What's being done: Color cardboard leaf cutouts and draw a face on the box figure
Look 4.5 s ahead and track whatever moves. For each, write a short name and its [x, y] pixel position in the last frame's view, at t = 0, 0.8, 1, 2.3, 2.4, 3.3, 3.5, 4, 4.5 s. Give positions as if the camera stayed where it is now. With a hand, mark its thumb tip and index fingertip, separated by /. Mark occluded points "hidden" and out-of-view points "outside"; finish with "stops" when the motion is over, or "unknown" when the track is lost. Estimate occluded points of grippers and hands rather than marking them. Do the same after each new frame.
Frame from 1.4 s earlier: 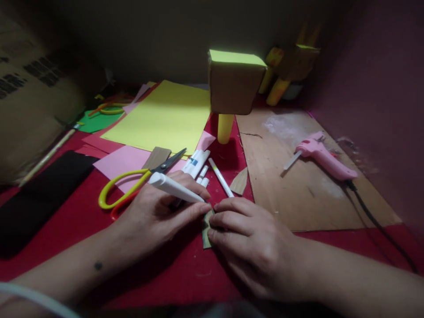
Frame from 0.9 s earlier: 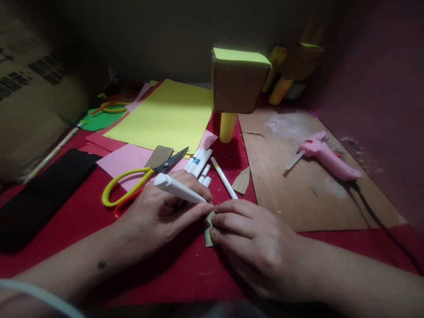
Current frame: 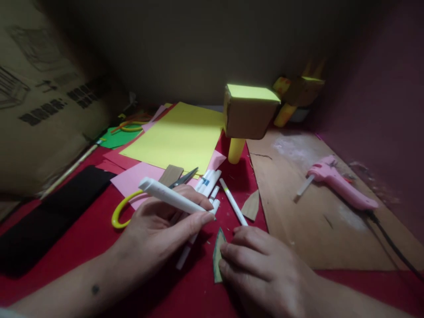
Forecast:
white marker with green tip: [176, 199] [194, 218] [193, 217] [194, 219] [194, 219] [195, 220] [195, 219] [197, 222] [197, 224]
left hand: [211, 213]/[211, 217] [216, 224]/[221, 235] [217, 224]/[219, 237] [216, 228]/[217, 240] [215, 228]/[216, 239] [217, 232]/[218, 243] [218, 233]/[217, 243] [218, 236]/[216, 251] [218, 239]/[219, 250]
right hand: [225, 274]/[217, 277] [229, 275]/[214, 275] [228, 277]/[215, 275] [232, 280]/[214, 282] [233, 283]/[213, 282] [232, 279]/[213, 278] [233, 283]/[219, 292] [232, 282]/[213, 279] [234, 281]/[218, 289]

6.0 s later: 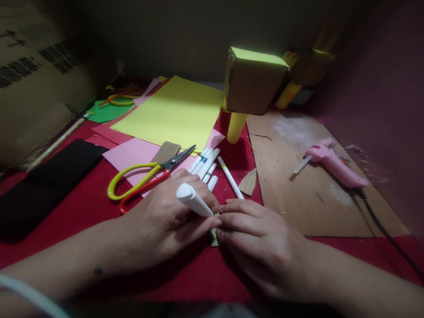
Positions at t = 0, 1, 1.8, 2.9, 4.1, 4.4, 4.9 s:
white marker with green tip: [195, 201] [193, 201] [158, 160] [128, 200] [149, 191] [168, 184] [260, 142]
white marker cap: [212, 183] [212, 183] [212, 183] [225, 164] [222, 188] [237, 175] [279, 128]
left hand: [212, 214]/[214, 223] [213, 218]/[209, 224] [201, 172]/[195, 172] [192, 181]/[204, 175] [194, 179]/[210, 173] [221, 200]/[226, 155] [181, 155]/[182, 161]
right hand: [230, 242]/[214, 251] [229, 243]/[211, 247] [242, 193]/[227, 195] [228, 163]/[223, 161] [221, 192]/[223, 187] [241, 176]/[236, 175] [275, 109]/[275, 114]

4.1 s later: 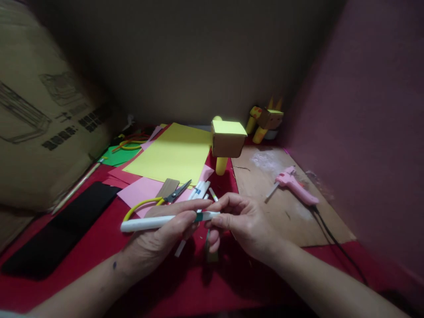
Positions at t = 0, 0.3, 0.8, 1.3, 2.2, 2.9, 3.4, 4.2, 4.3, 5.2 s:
white marker with green tip: [162, 222] [176, 215] [244, 172] [238, 170] stops
white marker cap: [211, 216] [220, 206] [256, 161] [248, 161] stops
plain brown cardboard leaf cutout: [233, 208] [233, 208] [233, 208] [233, 208] [233, 208] [233, 208] [233, 208] [233, 209] [232, 210] [258, 229]
left hand: [193, 210]/[204, 204] [211, 224]/[215, 189] [182, 191]/[182, 195] [184, 211]/[183, 213] [178, 209]/[186, 208] [202, 213]/[202, 214] [189, 202]/[189, 203] [203, 207]/[204, 210] [204, 206]/[205, 209] [234, 226]/[232, 233]
right hand: [210, 218]/[213, 215] [221, 207]/[221, 205] [250, 149]/[252, 150] [237, 186]/[228, 190] [229, 208]/[220, 209] [235, 199]/[226, 197] [238, 195]/[230, 194] [233, 213]/[222, 205] [234, 217]/[222, 206] [274, 238]/[264, 238]

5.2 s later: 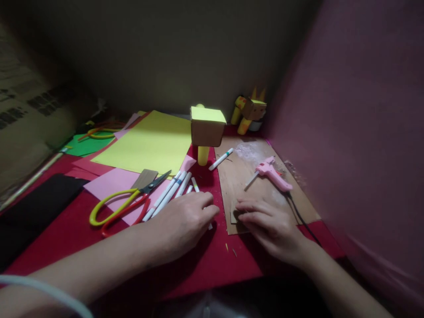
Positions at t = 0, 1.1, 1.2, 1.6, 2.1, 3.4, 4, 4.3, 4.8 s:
white marker with green tip: [220, 160] [297, 154] [307, 164] [290, 220] [310, 226] [273, 203] [264, 198] [263, 199] [260, 202]
white marker cap: [230, 151] [255, 150] [257, 167] [259, 193] [261, 230] hidden hidden hidden hidden
plain brown cardboard leaf cutout: [235, 216] [236, 210] stops
left hand: [212, 214]/[211, 221] [205, 193]/[216, 190] [211, 192]/[221, 181] [258, 215]/[253, 214] [241, 237]/[234, 229] [218, 233]/[241, 217] [220, 228]/[238, 212] [215, 223]/[235, 208] [216, 226]/[236, 210]
right hand: [249, 223]/[240, 224] [266, 154]/[272, 155] [267, 170]/[274, 168] [248, 221]/[252, 219] [271, 220]/[275, 224] [249, 201]/[247, 201] [246, 197]/[249, 203] [245, 198]/[247, 204] [241, 201]/[244, 204]

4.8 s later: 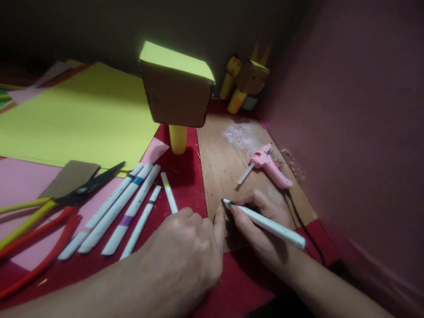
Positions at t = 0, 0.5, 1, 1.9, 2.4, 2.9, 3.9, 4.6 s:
white marker with green tip: [265, 223] [266, 224] [266, 224] [268, 229] [270, 229] [269, 225] [272, 231] [275, 234]
right hand: [230, 208]/[234, 213] [231, 207]/[234, 213] [232, 207]/[235, 215] [235, 207]/[237, 218] [237, 208]/[239, 219] [236, 208]/[237, 217] [238, 212]/[240, 223] [240, 212]/[242, 223]

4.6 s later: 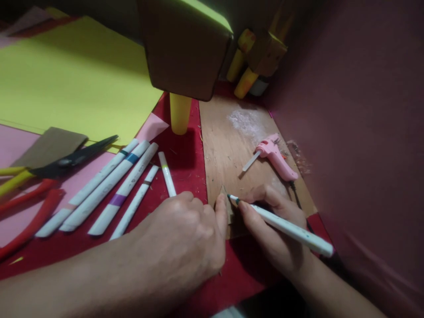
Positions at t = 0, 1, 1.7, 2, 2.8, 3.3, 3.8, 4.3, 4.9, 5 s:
white marker with green tip: [281, 224] [284, 229] [294, 233] [292, 235] [290, 236] [289, 236] [291, 238] [295, 241] [299, 242] [303, 242]
left hand: [199, 225]/[220, 205] [200, 222]/[226, 198] [199, 225]/[226, 199] [197, 227]/[228, 200] [202, 226]/[224, 207] [202, 227]/[229, 206] stops
right hand: [243, 200]/[245, 212] [246, 204]/[248, 217] [249, 207]/[255, 221] [249, 208]/[255, 221] [250, 209]/[253, 223] [248, 209]/[250, 223] [249, 209]/[252, 223] [251, 213]/[254, 229] stops

